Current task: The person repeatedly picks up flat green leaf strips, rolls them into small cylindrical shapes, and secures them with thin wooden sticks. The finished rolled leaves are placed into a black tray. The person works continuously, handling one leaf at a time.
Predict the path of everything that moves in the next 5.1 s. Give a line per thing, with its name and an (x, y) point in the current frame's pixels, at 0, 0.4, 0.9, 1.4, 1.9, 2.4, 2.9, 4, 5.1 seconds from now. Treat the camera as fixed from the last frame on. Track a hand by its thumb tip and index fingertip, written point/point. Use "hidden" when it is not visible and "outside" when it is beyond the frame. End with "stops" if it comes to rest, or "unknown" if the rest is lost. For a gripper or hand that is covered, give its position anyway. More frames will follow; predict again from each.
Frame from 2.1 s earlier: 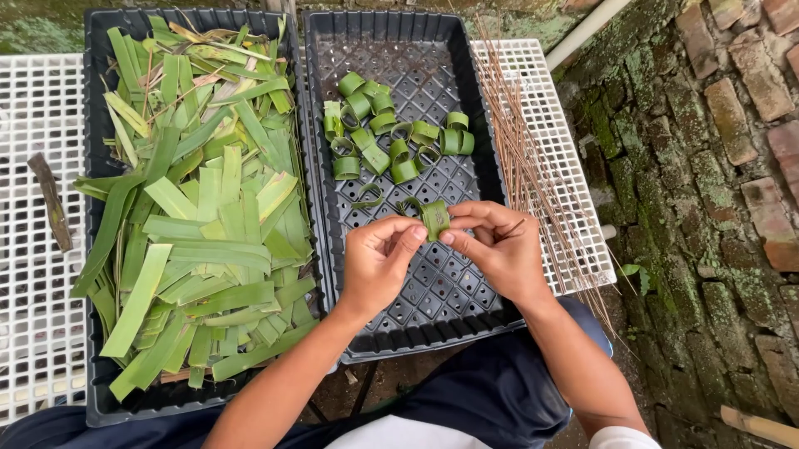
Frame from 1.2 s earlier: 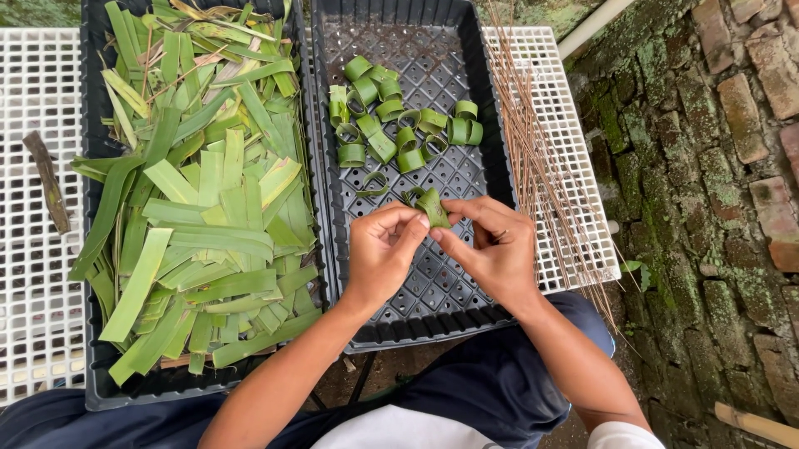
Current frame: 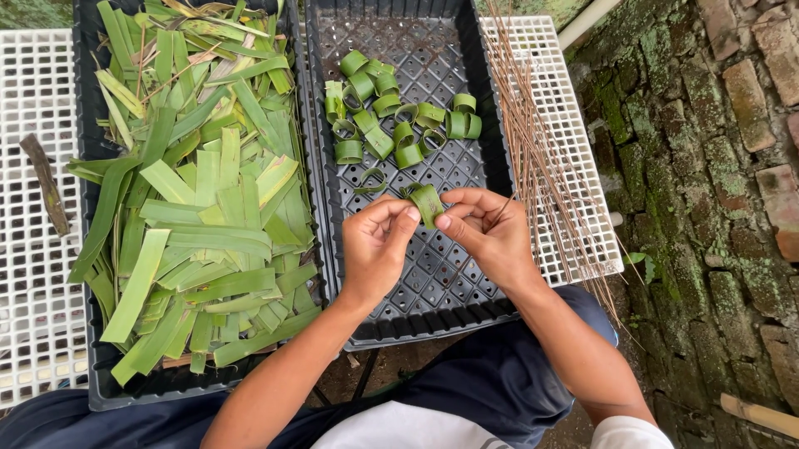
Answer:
thin wooden stick: (502, 210) (495, 208) (497, 215) (495, 216) (493, 216) (436, 217) (435, 218) (436, 220) (432, 210)
left hand: (415, 209)/(426, 218) (418, 211)/(428, 219) (429, 221)/(432, 222) (433, 220)/(435, 216) (429, 212)/(432, 203) (419, 210)/(420, 201) (419, 212)/(426, 206) (420, 215)/(436, 214) (416, 208)/(431, 200)
right hand: (435, 220)/(441, 197) (439, 223)/(441, 217) (435, 222)/(437, 220) (440, 217)/(442, 223) (445, 218)/(456, 198) (442, 218)/(437, 220) (442, 216)/(437, 220) (442, 223)/(433, 237) (440, 209)/(437, 211)

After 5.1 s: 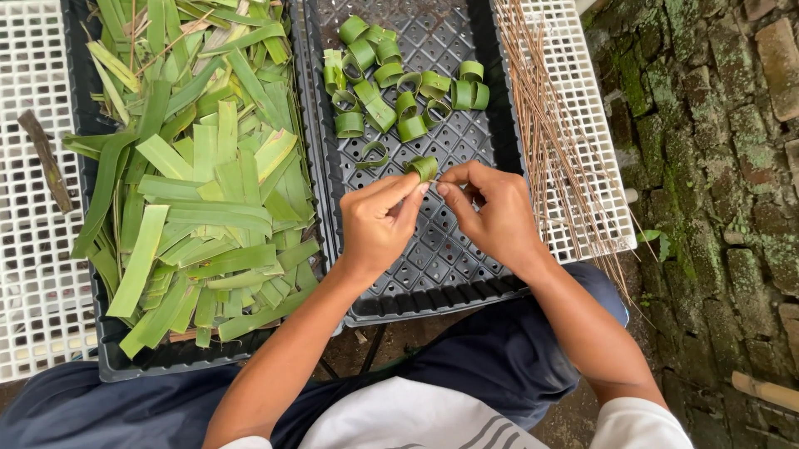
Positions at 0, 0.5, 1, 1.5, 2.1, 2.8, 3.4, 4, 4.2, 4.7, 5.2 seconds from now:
green leaf ring: (423, 168) (430, 182) (427, 181) (429, 195) (431, 199) (429, 190) (433, 192) (430, 183) (427, 180) (435, 193) (423, 175)
thin wooden stick: (436, 183) (442, 194) (440, 194) (441, 204) (440, 205) (440, 199) (442, 198) hidden hidden hidden hidden
left hand: (419, 181)/(434, 172) (421, 198)/(427, 187) (418, 197)/(426, 187) (417, 206)/(431, 203) (421, 209)/(433, 202) (424, 207)/(434, 191) (423, 207)/(433, 193) (422, 195)/(426, 199) (424, 192)/(424, 200) (430, 204)/(433, 210) (422, 190)/(425, 196)
right hand: (444, 182)/(441, 184) (444, 189)/(443, 195) (443, 191)/(442, 197) (440, 197)/(442, 207) (439, 197)/(438, 207) (439, 194)/(439, 200) (446, 198)/(445, 201) (439, 192)/(442, 196) (436, 188)/(439, 193) (443, 195)/(445, 205) (439, 183)/(439, 192)

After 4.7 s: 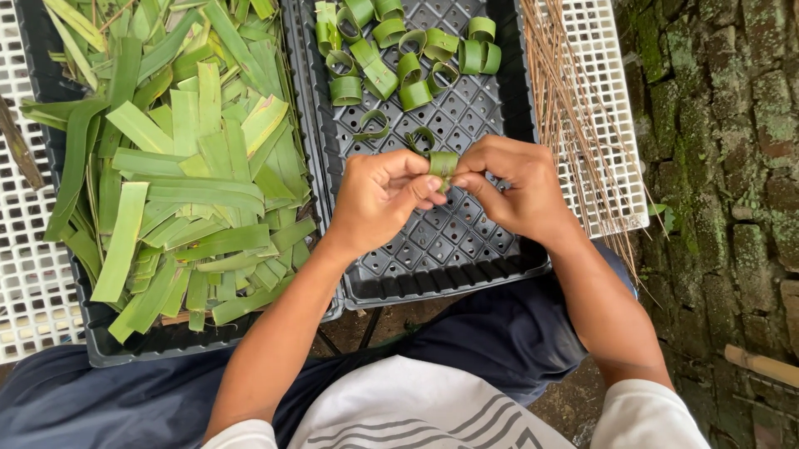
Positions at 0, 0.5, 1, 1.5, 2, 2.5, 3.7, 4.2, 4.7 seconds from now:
green leaf ring: (443, 167) (429, 146) (439, 152) (443, 155) (442, 164) (450, 175) (444, 171) (400, 122) (380, 50)
left hand: (437, 179)/(440, 186) (429, 163)/(431, 170) (438, 170)/(442, 164) (429, 166)/(442, 160) (431, 168)/(446, 157) (448, 186)/(443, 150) (436, 169)/(431, 155) (393, 116)/(390, 104) (373, 64)/(386, 53)
right hand: (452, 170)/(454, 181) (447, 156)/(446, 166) (451, 167)/(452, 167) (455, 162)/(454, 170) (438, 197)/(467, 128) (442, 180)/(447, 155) (434, 170)/(438, 153) (486, 118)/(496, 105) (520, 104)/(529, 85)

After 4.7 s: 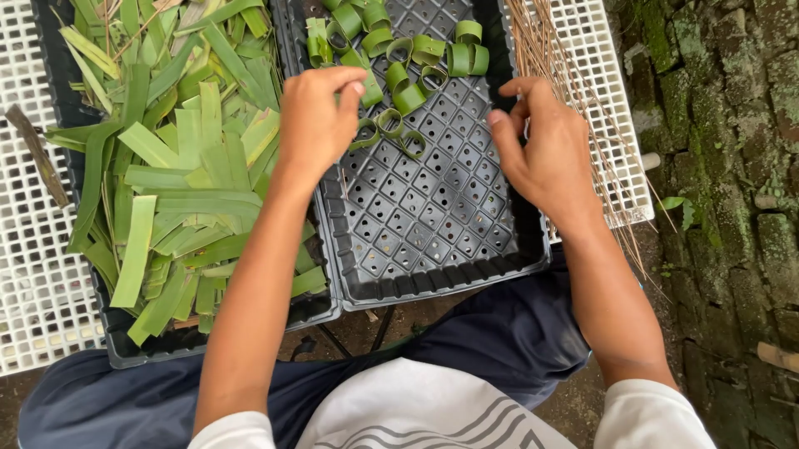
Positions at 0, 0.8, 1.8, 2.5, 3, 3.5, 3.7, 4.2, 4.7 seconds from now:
green leaf strip: (157, 306) (157, 306) hidden (175, 315) (152, 316) (144, 283) (162, 280) (309, 196) (428, 172)
thin wooden stick: hidden (534, 103) (529, 114) (516, 114) (510, 122) (504, 121) (503, 122) (481, 199) (486, 230)
left hand: (357, 82)/(370, 71) (410, 136)/(405, 136) (317, 152)/(333, 126) (222, 327)/(190, 324) (168, 318)/(156, 315) (100, 258)/(85, 246) (118, 251)/(104, 234) (283, 149)/(273, 109) (421, 158)/(413, 117)
right hand: (499, 113)/(507, 93) (516, 113)/(522, 103) (541, 109)/(525, 104) (526, 123)/(524, 122) (516, 132)/(516, 129) (510, 134)/(510, 133) (509, 134)/(509, 132) (451, 190)/(451, 164) (441, 205)/(428, 212)

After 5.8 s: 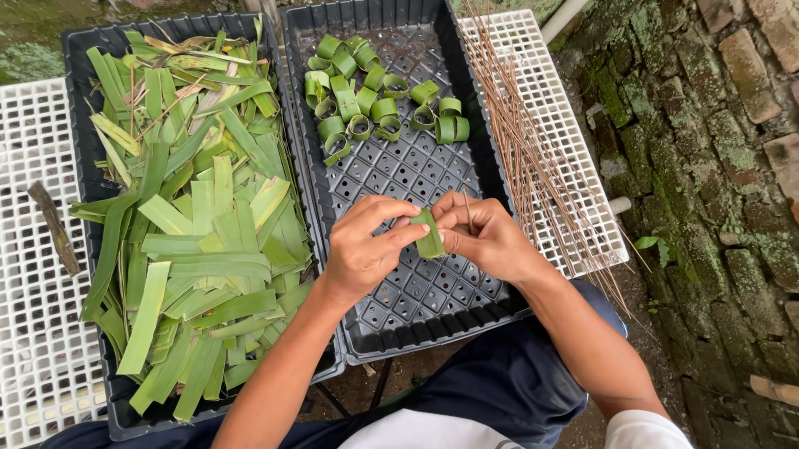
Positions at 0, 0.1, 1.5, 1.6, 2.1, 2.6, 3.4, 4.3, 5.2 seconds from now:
green leaf strip: (427, 233) (429, 234) (432, 213) (434, 214) (430, 221) (428, 214) (421, 211) (422, 209) (404, 208)
thin wooden stick: (469, 216) (470, 219) (483, 216) (485, 216) (481, 218) (480, 209) hidden hidden (420, 227)
left hand: (405, 213)/(432, 231) (406, 216)/(432, 232) (429, 227)/(428, 233) (426, 226)/(430, 231) (417, 219)/(426, 227) (433, 229)/(429, 241) (424, 226)/(424, 220) (427, 226)/(423, 213) (406, 228)/(402, 211)
right hand: (429, 233)/(423, 239) (433, 230)/(424, 239) (440, 218)/(436, 212) (440, 218)/(436, 212) (429, 224)/(423, 213) (430, 221)/(425, 216) (431, 226)/(432, 229) (431, 223)/(437, 230) (433, 228)/(428, 231)

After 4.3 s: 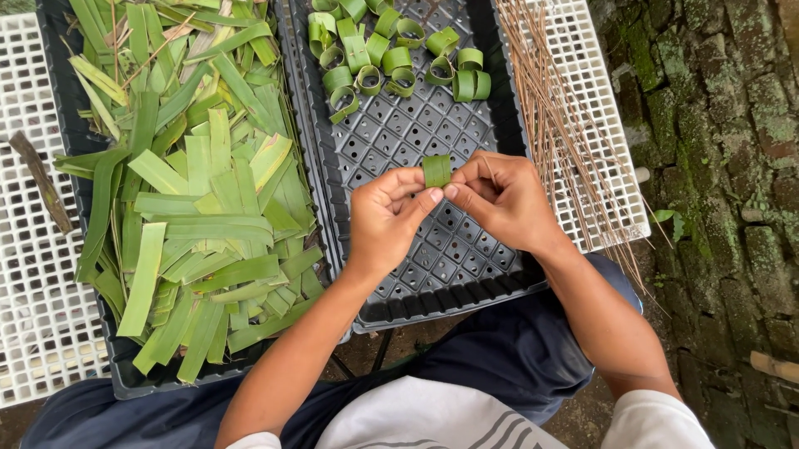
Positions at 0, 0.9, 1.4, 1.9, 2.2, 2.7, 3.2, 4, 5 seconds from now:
green leaf strip: (437, 171) (418, 169) (415, 170) (415, 173) (414, 166) (414, 164) (416, 164) (424, 179) (424, 193)
left hand: (441, 190)/(438, 175) (418, 192)/(415, 172) (413, 187)/(417, 170) (411, 185)/(423, 178) (409, 180)/(425, 172) (407, 179)/(424, 174) (411, 177)/(422, 170) (413, 199)/(422, 181) (409, 204)/(424, 189)
right hand: (446, 187)/(452, 195) (449, 192)/(444, 195) (451, 195)/(443, 200) (446, 197)/(432, 201) (448, 189)/(435, 189) (437, 187)/(429, 187) (441, 180)/(432, 184) (438, 183)/(433, 192) (436, 192)/(431, 202)

